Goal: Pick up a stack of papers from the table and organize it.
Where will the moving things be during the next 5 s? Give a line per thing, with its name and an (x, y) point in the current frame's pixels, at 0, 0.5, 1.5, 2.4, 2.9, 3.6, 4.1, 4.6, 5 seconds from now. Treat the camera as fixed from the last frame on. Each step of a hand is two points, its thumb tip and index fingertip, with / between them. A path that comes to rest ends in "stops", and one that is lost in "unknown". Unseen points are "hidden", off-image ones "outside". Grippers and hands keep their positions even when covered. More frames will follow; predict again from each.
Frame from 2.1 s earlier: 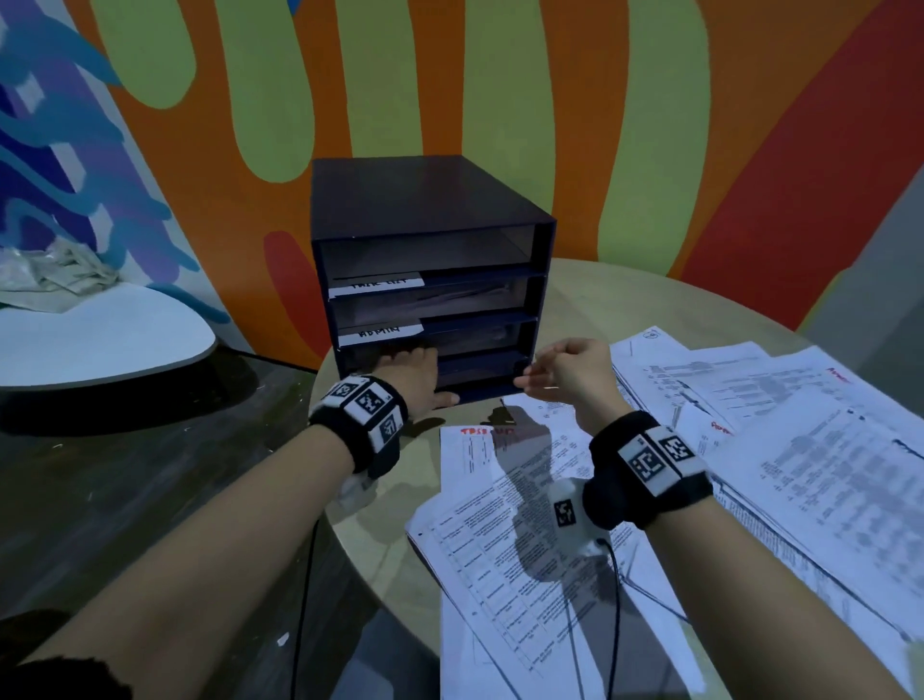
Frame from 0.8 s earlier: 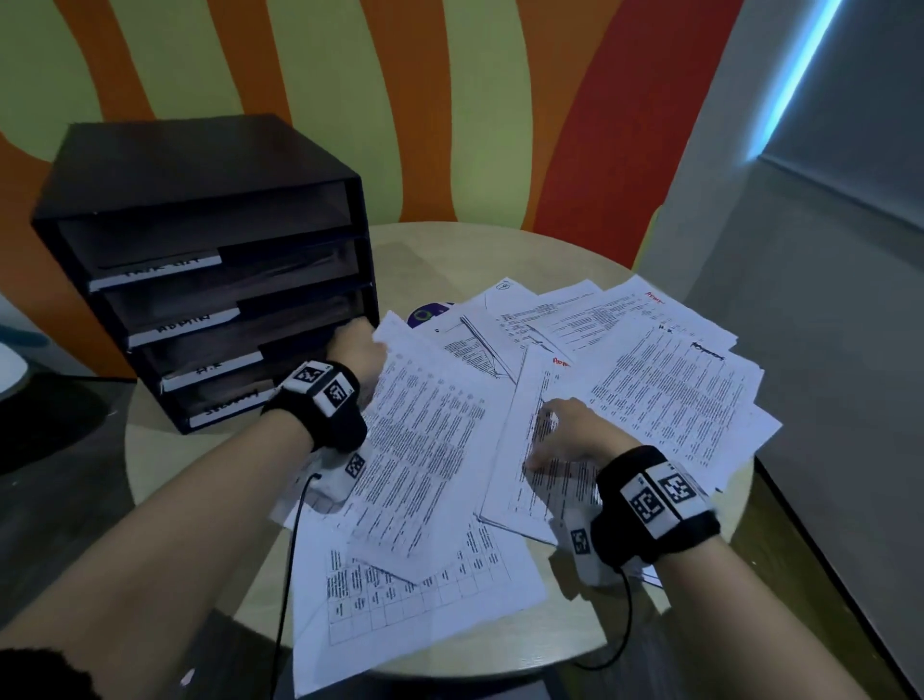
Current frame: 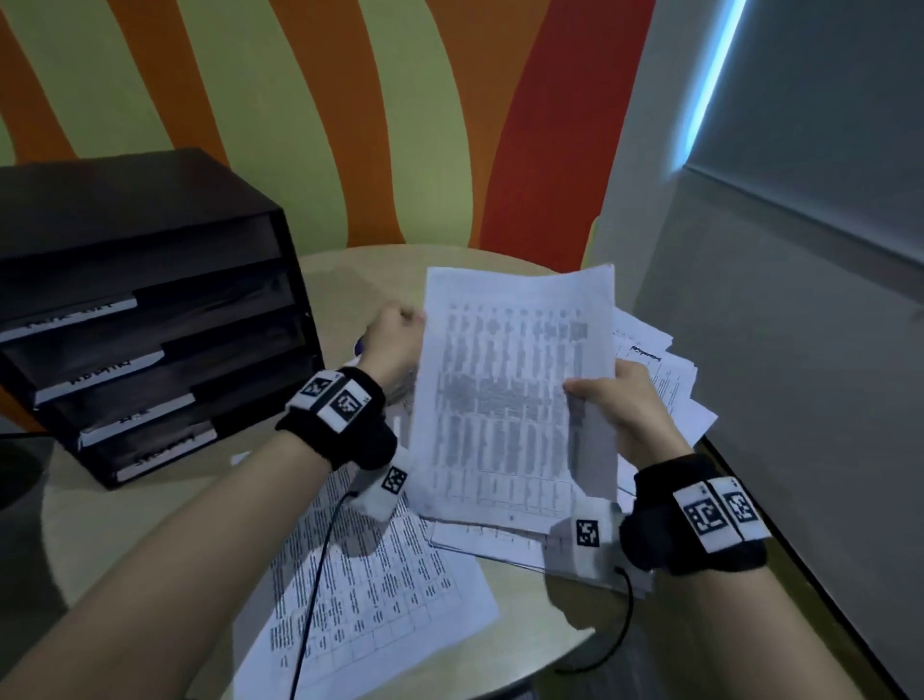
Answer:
stack of printed papers: (513, 397) (611, 456) (571, 462) (560, 459) (558, 460) (557, 461) (556, 457) (580, 454) (569, 444)
left hand: (422, 313)/(423, 326) (480, 416)/(457, 388) (400, 419)/(383, 365) (394, 392)/(364, 386) (380, 378)/(376, 377) (414, 436)/(401, 383) (409, 408)/(396, 406) (311, 244)/(310, 258) (423, 329)/(427, 341)
right hand: (569, 392)/(571, 384) (679, 463)/(679, 447) (626, 455)/(629, 443) (612, 440)/(616, 435) (614, 439)/(615, 430) (611, 440)/(614, 430) (613, 440)/(612, 435) (635, 447)/(625, 433) (613, 435)/(599, 425)

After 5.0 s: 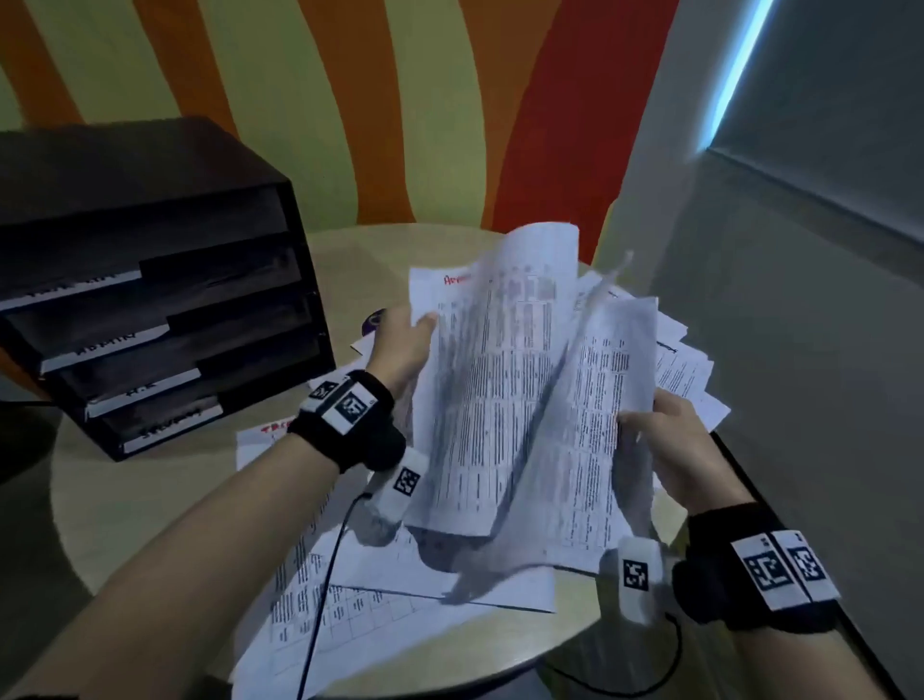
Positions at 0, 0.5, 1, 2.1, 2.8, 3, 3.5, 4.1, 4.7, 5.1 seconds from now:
stack of printed papers: (577, 433) (611, 364) (579, 425) (581, 425) (553, 442) (591, 438) (587, 441) stops
left hand: (432, 311)/(436, 323) (416, 307)/(427, 293) (422, 339)/(417, 338) (359, 235)/(361, 240) (430, 341)/(406, 330) (390, 390)/(364, 362) (400, 365)/(396, 364) (344, 277)/(342, 278) (371, 359)/(337, 308) (380, 347)/(361, 349)
right hand: (623, 425)/(609, 414) (672, 371)/(667, 352) (651, 417)/(642, 400) (642, 418)/(633, 396) (636, 443)/(623, 433) (684, 443)/(662, 422) (679, 450)/(661, 439) (674, 449)/(658, 435) (685, 446)/(667, 436) (684, 445)/(666, 433)

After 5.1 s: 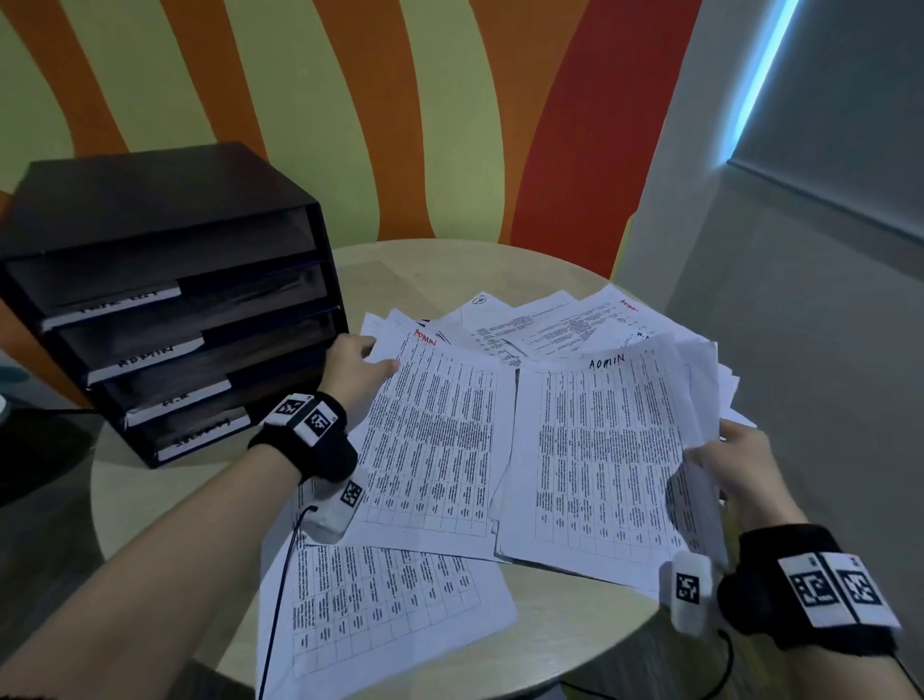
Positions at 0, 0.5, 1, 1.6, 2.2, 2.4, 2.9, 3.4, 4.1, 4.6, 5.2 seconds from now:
stack of printed papers: (603, 456) (601, 446) (554, 430) (599, 445) (598, 451) (602, 440) (587, 435) (638, 451) (627, 451) (624, 453) (616, 449)
left hand: (402, 361)/(383, 363) (372, 223)/(383, 226) (479, 337)/(465, 331) (400, 426)/(341, 362) (342, 218)/(351, 223) (398, 263)/(407, 267) (530, 349)/(519, 340) (536, 338)/(493, 319) (554, 364)/(525, 351) (528, 355)/(524, 346) (462, 364)/(427, 383)
right hand: (708, 463)/(689, 450) (692, 446)/(678, 430) (622, 394)/(618, 392) (671, 444)/(674, 430) (677, 447)/(672, 432) (666, 437)/(653, 414) (639, 430)/(658, 406) (723, 466)/(714, 438) (716, 467)/(709, 440) (717, 468)/(707, 438) (707, 468)/(697, 441)

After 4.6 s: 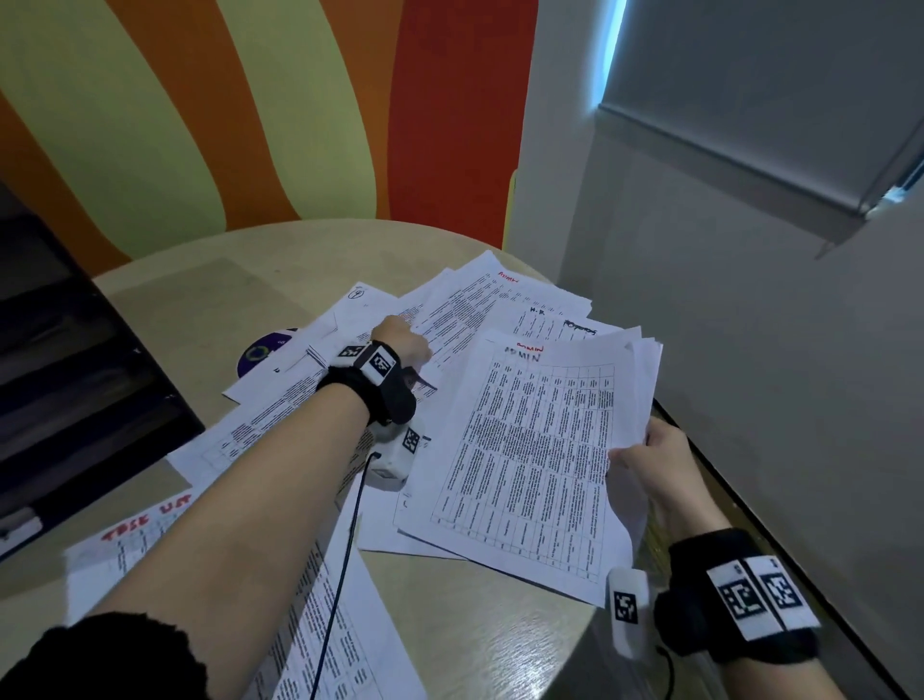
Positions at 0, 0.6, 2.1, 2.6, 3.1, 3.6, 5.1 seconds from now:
stack of printed papers: (530, 455) (520, 455) (468, 301) (489, 354) (528, 444) (524, 445) (504, 450)
left hand: (416, 357)/(408, 349) (329, 393)/(294, 419) (385, 328)/(362, 313) (389, 359)/(369, 342) (365, 352)/(341, 356) (299, 423)/(278, 400) (293, 368)/(288, 374)
right hand: (621, 455)/(608, 425) (612, 460)/(599, 432) (550, 331)/(553, 281) (542, 386)/(545, 388) (602, 461)/(597, 448) (607, 453)/(597, 437) (591, 454)/(580, 440)

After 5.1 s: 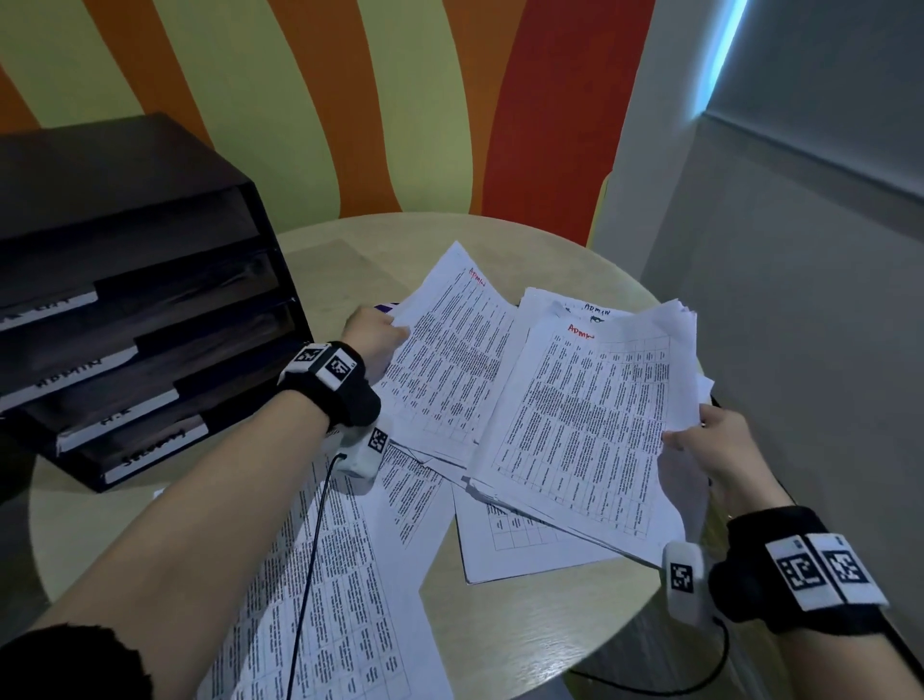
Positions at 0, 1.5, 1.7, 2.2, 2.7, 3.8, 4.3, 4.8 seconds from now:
stack of printed papers: (585, 426) (585, 421) (578, 418) (548, 368) (565, 416) (552, 380) (566, 422) (568, 422)
left hand: (401, 332)/(399, 336) (377, 305)/(370, 321) (308, 218)/(307, 240) (472, 356)/(457, 349) (417, 382)/(339, 339) (452, 340)/(449, 344) (449, 369)/(397, 332) (409, 371)/(385, 359)
right hand: (672, 438)/(662, 424) (672, 434)/(658, 421) (676, 432)/(659, 425) (645, 370)/(622, 369) (639, 421)/(634, 396) (643, 384)/(626, 356) (645, 426)/(635, 400) (650, 432)/(639, 406)

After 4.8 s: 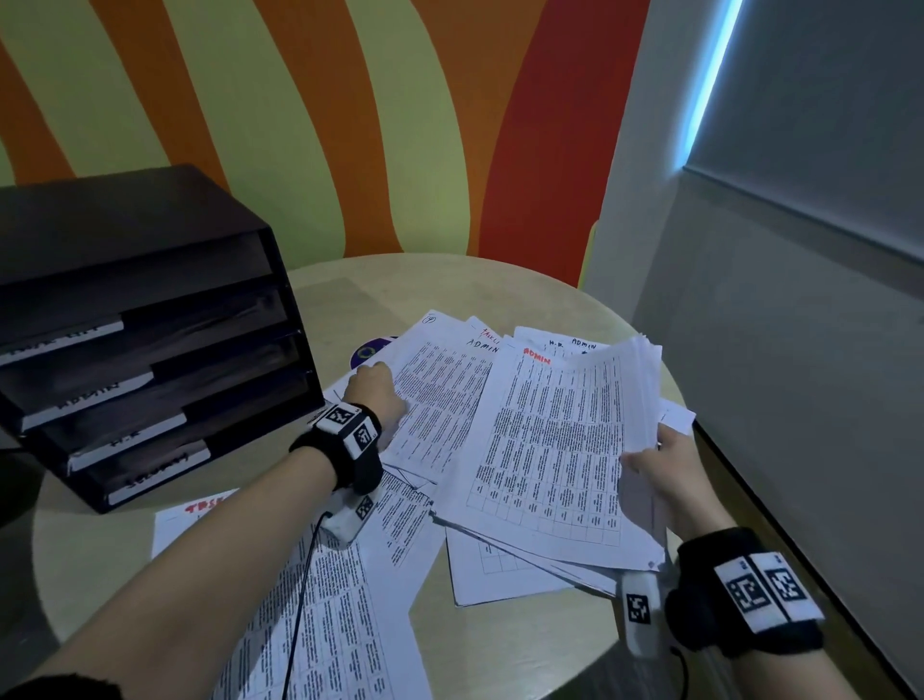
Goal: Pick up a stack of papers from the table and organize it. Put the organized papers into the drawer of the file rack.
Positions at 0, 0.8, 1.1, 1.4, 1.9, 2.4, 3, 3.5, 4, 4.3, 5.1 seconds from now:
stack of printed papers: (556, 450) (581, 433) (544, 363) (543, 383) (509, 445) (501, 432) (444, 358) (437, 324) (379, 316) (332, 360) (316, 412)
left hand: (406, 401)/(383, 389) (392, 281)/(402, 273) (427, 311)/(433, 314) (423, 326)/(425, 330) (413, 382)/(389, 382) (445, 405)/(441, 404) (376, 282)/(371, 266) (408, 242)/(410, 265) (252, 308)/(231, 278) (216, 367)/(206, 339) (200, 368)/(195, 359)
right hand: (633, 460)/(622, 435) (634, 427)/(628, 403) (641, 406)/(638, 375) (639, 407)/(633, 374) (587, 431)/(577, 406) (571, 446)/(564, 412) (506, 316)/(535, 276) (502, 278)/(550, 139) (508, 293)/(501, 276) (440, 361)/(443, 321) (405, 399)/(402, 382)

